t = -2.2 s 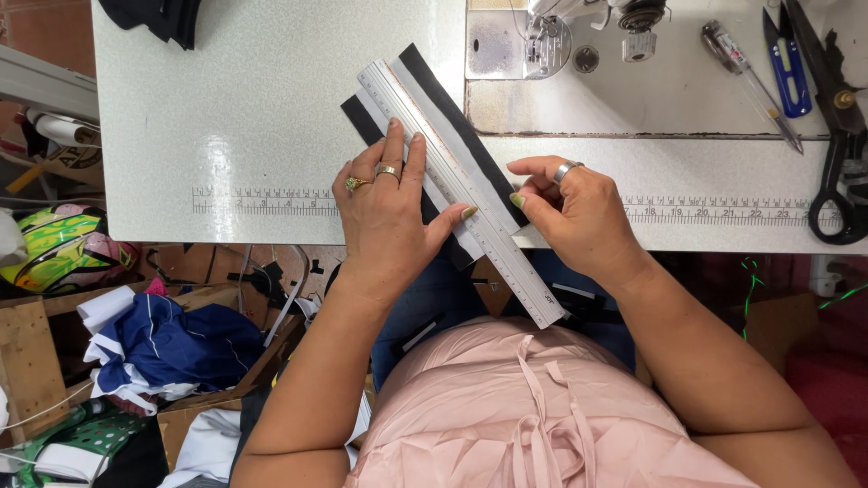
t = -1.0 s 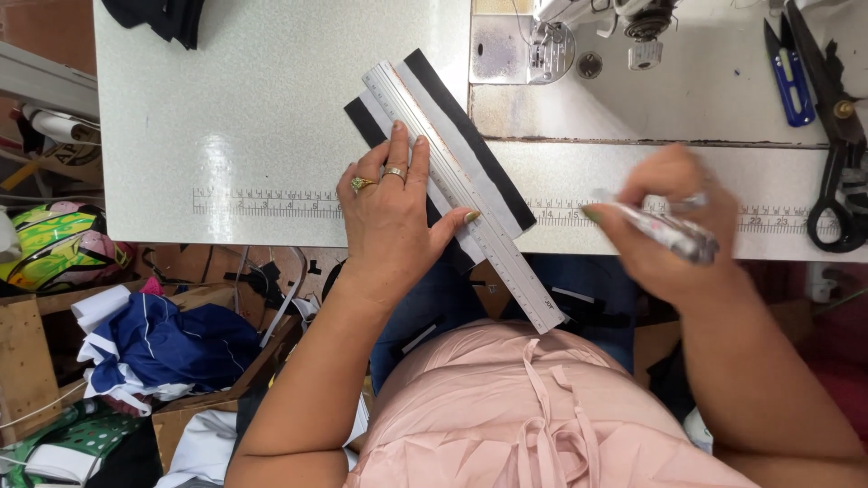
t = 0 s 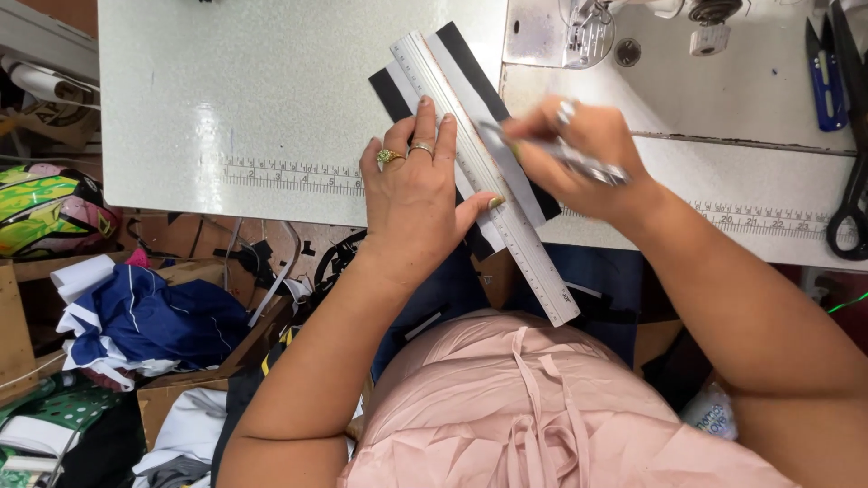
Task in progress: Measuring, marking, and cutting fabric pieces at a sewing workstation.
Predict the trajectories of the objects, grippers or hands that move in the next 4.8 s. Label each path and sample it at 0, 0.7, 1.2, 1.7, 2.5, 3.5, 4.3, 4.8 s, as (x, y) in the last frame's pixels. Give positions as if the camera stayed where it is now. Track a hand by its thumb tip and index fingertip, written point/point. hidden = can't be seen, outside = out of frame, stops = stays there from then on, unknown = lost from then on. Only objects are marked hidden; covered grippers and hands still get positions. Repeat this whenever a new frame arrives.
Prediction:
metal ruler: (484, 179) (484, 178) (484, 175) (585, 234) (764, 99) (770, 104) stops
clear ballpoint pen: (556, 153) (519, 99) (644, 251) (700, 231) (767, 207) outside outside (805, 86)
black fabric piece with white interfacing: (469, 137) (470, 136) (470, 133) (454, 138) (513, 146) outside hidden hidden
black fabric piece with white interfacing: hidden hidden hidden hidden outside outside (432, 117) (485, 149)
left hand: (493, 200)/(447, 119) (492, 197)/(449, 117) (495, 196)/(446, 115) (462, 172)/(400, 95) outside outside (461, 148)/(429, 109) (536, 182)/(547, 137)
right hand: (518, 140)/(510, 135) (482, 91)/(485, 90) (585, 240)/(576, 242) (696, 341)/(670, 332) (776, 202)/(771, 161) outside unknown

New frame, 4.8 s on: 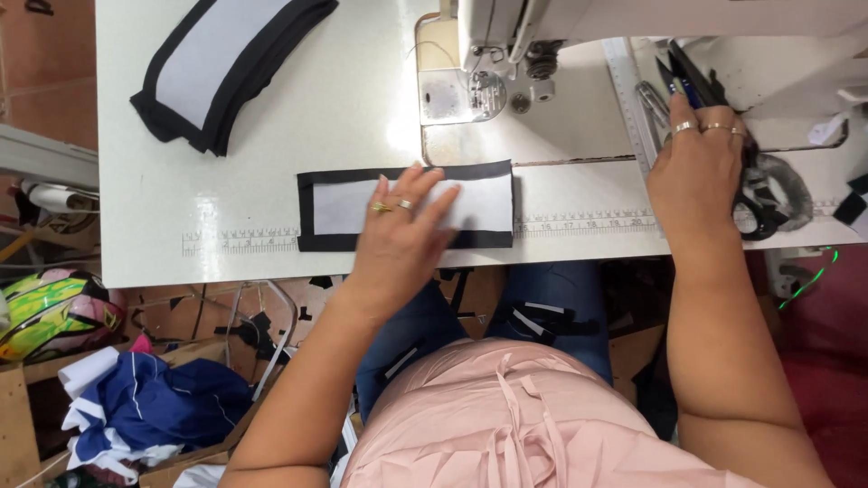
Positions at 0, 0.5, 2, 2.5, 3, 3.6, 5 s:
clear ballpoint pen: (662, 119) (675, 137) stops
black fabric piece with white interfacing: (406, 207) (412, 218) (375, 213) (394, 247) (393, 244) (402, 257) (434, 224)
large black tailor scissors: (722, 108) (722, 108) (598, 311) (529, 281) (530, 286) (515, 272) (718, 116)
left hand: (456, 228)/(453, 191) (480, 260)/(471, 222) (452, 238)/(412, 172) (468, 296)/(434, 211) (472, 301)/(437, 212) (481, 319)/(449, 226) (457, 291)/(463, 234)
right hand: (683, 140)/(676, 98) (585, 209)/(580, 189) (696, 404)/(632, 327) (564, 379)/(552, 302) (553, 368)/(550, 317) (530, 351)/(533, 307) (750, 193)/(741, 153)

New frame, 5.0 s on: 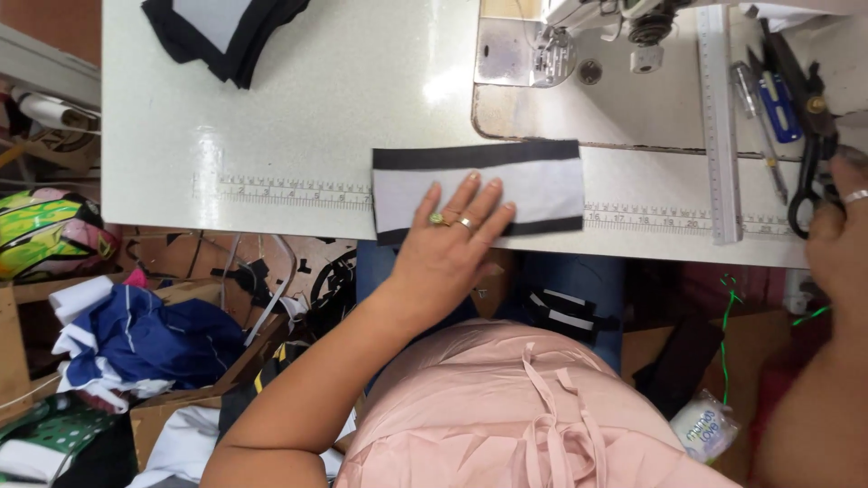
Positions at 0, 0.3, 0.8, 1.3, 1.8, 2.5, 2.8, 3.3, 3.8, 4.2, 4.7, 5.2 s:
black fabric piece with white interfacing: (477, 191) (491, 197) (487, 197) (488, 197) (491, 194) (489, 198) (490, 200) (515, 198) (513, 195) (498, 209) (491, 224) (498, 218)
left hand: (489, 267)/(511, 208) (486, 261)/(516, 207) (429, 222)/(429, 208) (424, 203)/(424, 201) (428, 206)/(425, 199) (497, 276)/(477, 210) (473, 285)/(444, 210) (466, 230)/(450, 225) (472, 181)/(484, 175) (464, 202)/(458, 218) (455, 243)/(454, 228) (443, 209)/(444, 198)
right hand: (833, 204)/(833, 158) (518, 252)/(524, 221) (556, 221)/(543, 211) (558, 200)/(555, 192) (501, 242)/(474, 218) (490, 258)/(465, 221) (514, 260)/(498, 218) (559, 215)/(586, 224) (542, 199)/(523, 168) (545, 221)/(541, 230) (554, 235)/(542, 232) (558, 209)/(556, 201)

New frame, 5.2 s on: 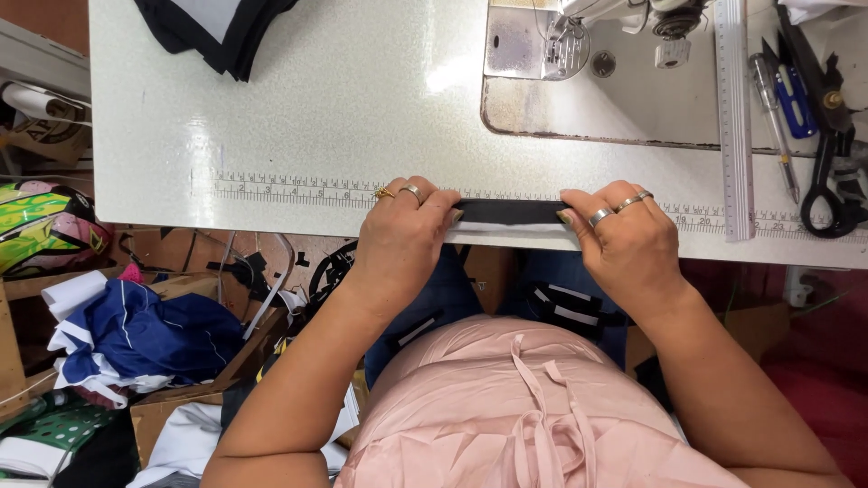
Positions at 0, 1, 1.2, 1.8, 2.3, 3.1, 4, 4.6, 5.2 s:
metal ruler: (734, 117) (734, 117) (734, 117) (734, 117) (734, 117) (734, 117) (734, 117) (752, 116) (710, 116)
black fabric piece with white interfacing: (507, 217) (499, 213) (502, 214) (503, 211) (503, 212) (502, 209) (506, 210) (493, 217) (379, 148)
left hand: (451, 208)/(452, 197) (442, 204)/(429, 184) (520, 268)/(514, 217) (497, 286)/(480, 205) (495, 278)/(476, 203) (490, 273)/(473, 202) (499, 234)/(475, 195) (455, 222)/(460, 216) (359, 165)/(373, 148)
right hand: (569, 208)/(567, 199) (485, 275)/(479, 218) (486, 274)/(485, 217) (496, 268)/(487, 218) (533, 288)/(558, 212) (527, 286)/(549, 215) (793, 176)/(807, 147) (730, 171)/(757, 144) (713, 169)/(743, 133)

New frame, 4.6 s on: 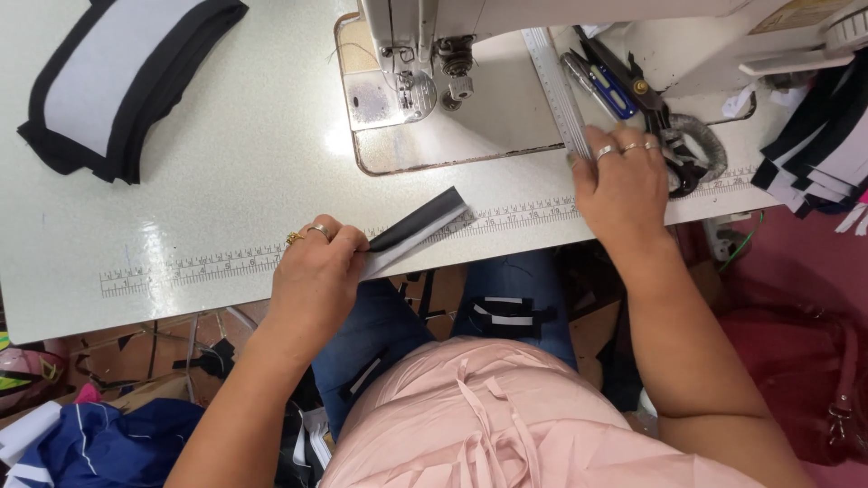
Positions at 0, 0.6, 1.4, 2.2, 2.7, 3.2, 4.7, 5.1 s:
metal ruler: (566, 111) (545, 117) (564, 117) (353, 230) (346, 237) (346, 230) stops
black fabric piece with white interfacing: (388, 244) (253, 208) (320, 206) (318, 200) (323, 195) stops
left hand: (354, 256)/(357, 250) (240, 227)/(246, 209) (346, 250)/(307, 199) (319, 219)/(267, 169) (353, 238)/(301, 187) (353, 232)/(300, 181) stops
right hand: (577, 158)/(589, 131) (570, 159)/(583, 125) (580, 152)/(583, 138) (419, 282)/(393, 245) (422, 223)/(410, 185) (409, 232)/(389, 200) stops

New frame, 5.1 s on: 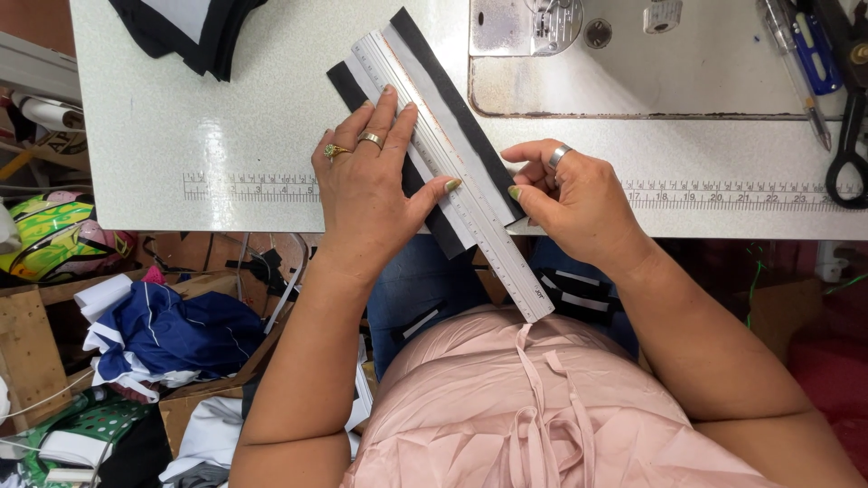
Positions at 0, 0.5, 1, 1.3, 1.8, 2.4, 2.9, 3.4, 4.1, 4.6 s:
metal ruler: (453, 176) (452, 177) (453, 176) (455, 177) (457, 180) (456, 182) (455, 180) (454, 176) (438, 168) (437, 167)
clear ballpoint pen: (795, 70) (795, 70) (795, 70) (797, 40) (695, 106) (453, 72) (446, 67) (563, 268) (430, 56) (413, 43)
black fabric piece with white interfacing: (430, 133) (430, 133) (430, 134) (433, 134) (434, 134) (434, 136) (434, 139) (433, 134) (413, 125) (413, 127)
left hand: (451, 182)/(412, 111) (451, 184)/(412, 111) (451, 181)/(413, 111) (453, 179)/(413, 105) (454, 181)/(415, 105) (452, 185)/(412, 107) (453, 184)/(413, 108) (454, 183)/(412, 105) (436, 170)/(390, 96) (437, 170)/(388, 96)
right hand: (519, 190)/(504, 159) (520, 190)/(504, 161) (833, 109)/(844, 68) (799, 82)/(818, 57) (737, 146)/(737, 114) (424, 64)/(418, 55) (429, 65)/(414, 47) (549, 248)/(532, 232) (421, 53)/(401, 38) (402, 47)/(382, 27)

